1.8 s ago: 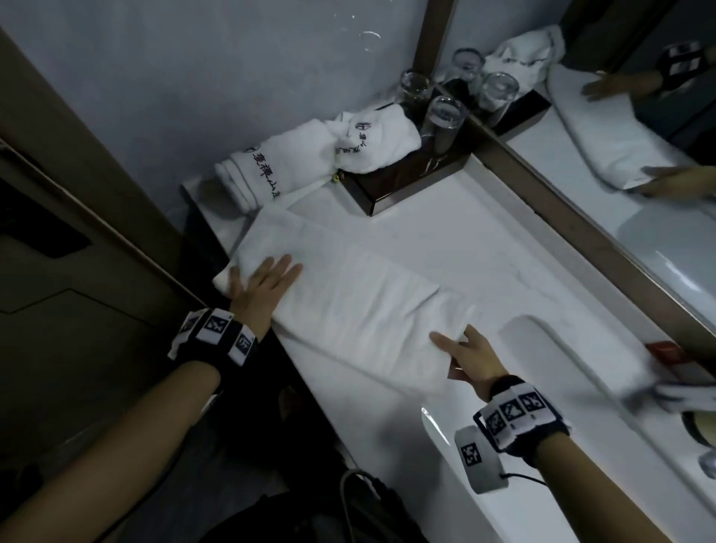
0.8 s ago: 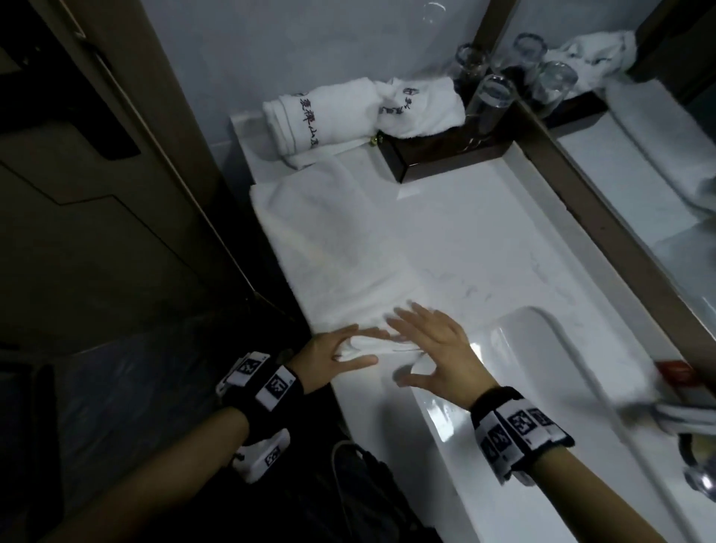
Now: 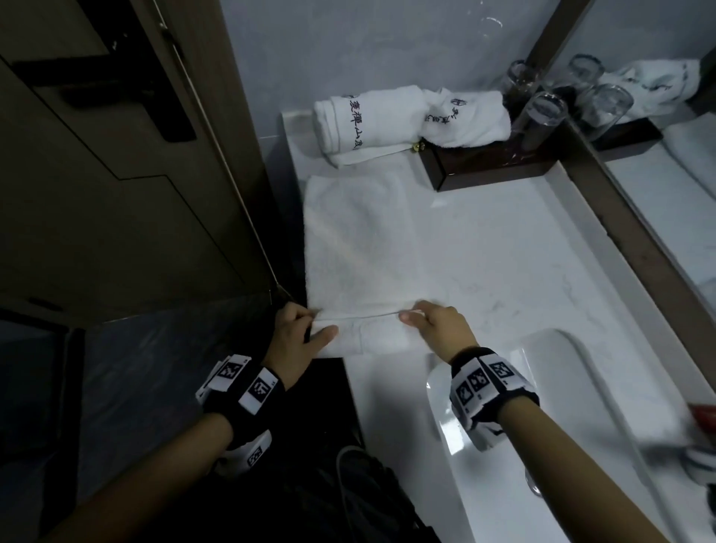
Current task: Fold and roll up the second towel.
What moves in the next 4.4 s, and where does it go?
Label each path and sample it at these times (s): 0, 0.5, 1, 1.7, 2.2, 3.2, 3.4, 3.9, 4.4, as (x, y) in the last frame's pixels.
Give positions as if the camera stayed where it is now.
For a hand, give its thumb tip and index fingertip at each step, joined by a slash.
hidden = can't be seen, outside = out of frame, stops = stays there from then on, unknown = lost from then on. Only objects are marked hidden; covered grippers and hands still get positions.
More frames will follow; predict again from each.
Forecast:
white hand towel with red lettering: (361, 266) (362, 266) (362, 276) (360, 283) (370, 276) (379, 219) (372, 203) (375, 148) (381, 141)
left hand: (329, 329)/(316, 329) (343, 354)/(349, 355) (324, 349)/(335, 314) (326, 342)/(330, 322) (330, 307)/(333, 274) (336, 243)/(353, 205) (341, 221)/(352, 190) (344, 153)/(346, 164) (353, 153)/(342, 190)
right hand: (402, 311)/(413, 325) (403, 330)/(406, 322) (414, 341)/(413, 316) (398, 287)/(420, 276) (404, 303)/(407, 276) (378, 224)/(439, 225) (378, 180)/(386, 225) (386, 122)/(403, 173) (404, 118)/(405, 165)

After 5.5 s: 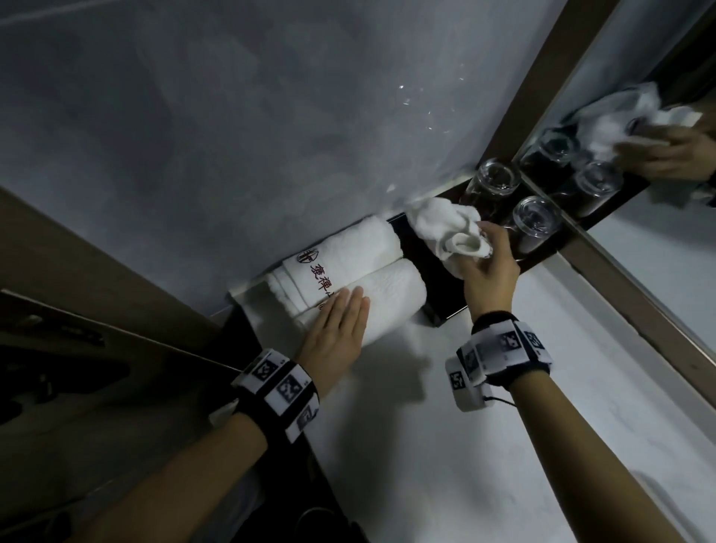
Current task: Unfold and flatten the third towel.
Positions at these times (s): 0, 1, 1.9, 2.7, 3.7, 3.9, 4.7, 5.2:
white hand towel with red lettering: (375, 302) (368, 322) stops
small white towel with red logo: (451, 231) (379, 482) (410, 515) (454, 537) outside outside (411, 465) (400, 436)
left hand: (356, 331)/(364, 319) (335, 497)/(317, 454) outside outside/(423, 467) outside/(474, 520) outside/(431, 530) (347, 428)/(362, 377) outside
right hand: (452, 247)/(471, 227) (430, 457)/(440, 483) (501, 478)/(521, 457) (473, 511)/(453, 508) outside outside/(500, 538) (494, 400)/(498, 368) (485, 492)/(491, 475)

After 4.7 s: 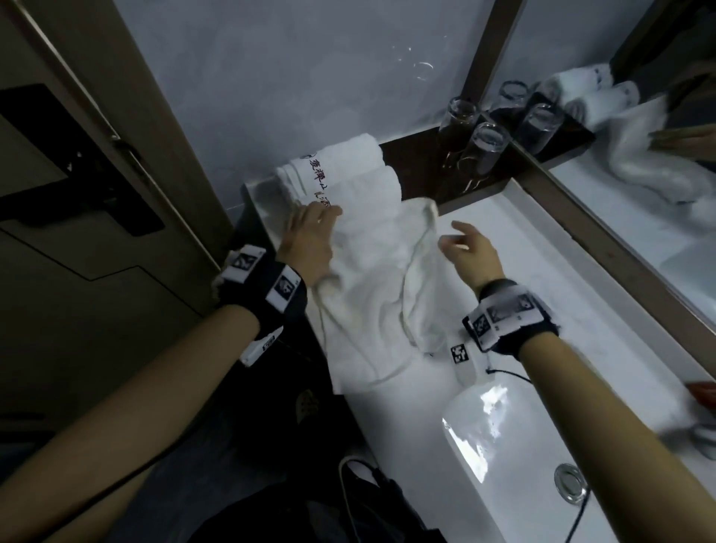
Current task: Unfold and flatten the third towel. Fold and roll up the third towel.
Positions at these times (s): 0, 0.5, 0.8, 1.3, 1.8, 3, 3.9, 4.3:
small white towel with red logo: (375, 293) (371, 291) (382, 294) (384, 324) (394, 331) (383, 298) (391, 314) (396, 313)
left hand: (327, 247)/(341, 213) (361, 378)/(364, 364) (337, 375)/(334, 369) (306, 416)/(313, 400) (288, 315)/(292, 300) (310, 263)/(305, 255) (357, 396)/(366, 384) (379, 290)/(400, 249)
right hand: (439, 241)/(446, 227) (433, 329)/(440, 324) (487, 333)/(477, 316) (486, 393)/(489, 384) (490, 303)/(493, 304) (458, 260)/(471, 262) (464, 290)/(486, 285) (458, 278)/(453, 254)

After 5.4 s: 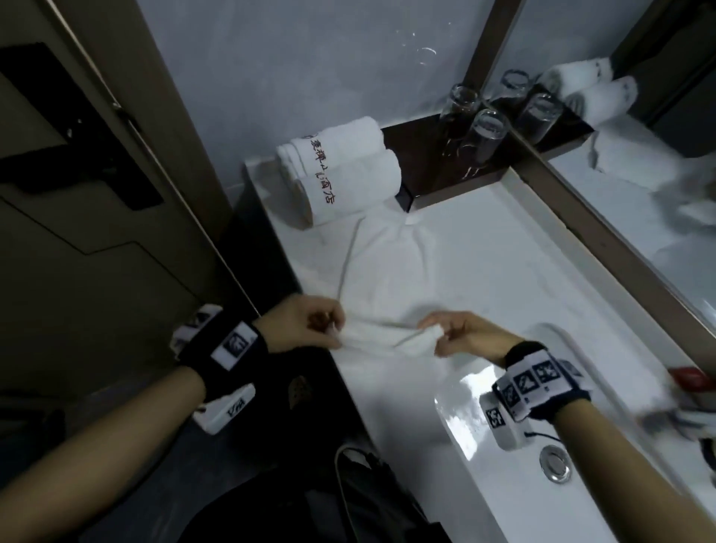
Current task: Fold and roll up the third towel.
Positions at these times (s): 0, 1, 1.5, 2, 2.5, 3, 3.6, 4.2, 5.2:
small white towel with red logo: (386, 291) (386, 319) (384, 321) (386, 313) (389, 306) (387, 298) (393, 280) (397, 271) (391, 260)
left hand: (338, 347)/(338, 330) (332, 393)/(344, 385) (333, 408)/(337, 393) (335, 340)/(331, 331) (344, 360)/(353, 343) (344, 361)/(354, 339) (354, 289)/(363, 278) (369, 282)/(371, 270) (358, 269)/(352, 270)
right hand: (439, 354)/(418, 335) (404, 413)/(407, 406) (413, 423)/(413, 409) (420, 358)/(431, 346) (416, 368)/(411, 351) (408, 350)/(416, 328) (426, 285)/(446, 279) (431, 276)/(432, 267) (384, 266)/(394, 277)

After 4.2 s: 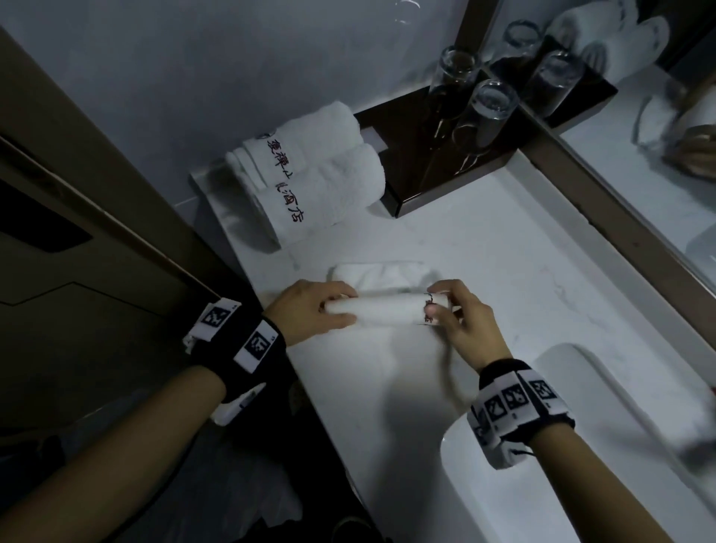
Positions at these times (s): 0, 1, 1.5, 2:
small white towel with red logo: (386, 302) (378, 285) (351, 241) (349, 225)
left hand: (352, 321)/(354, 303) (339, 304)/(332, 302) (316, 274)/(312, 273) (317, 258)/(306, 259)
right hand: (428, 305)/(429, 293) (371, 294)/(384, 301) (347, 252)/(362, 254) (344, 227)/(362, 240)

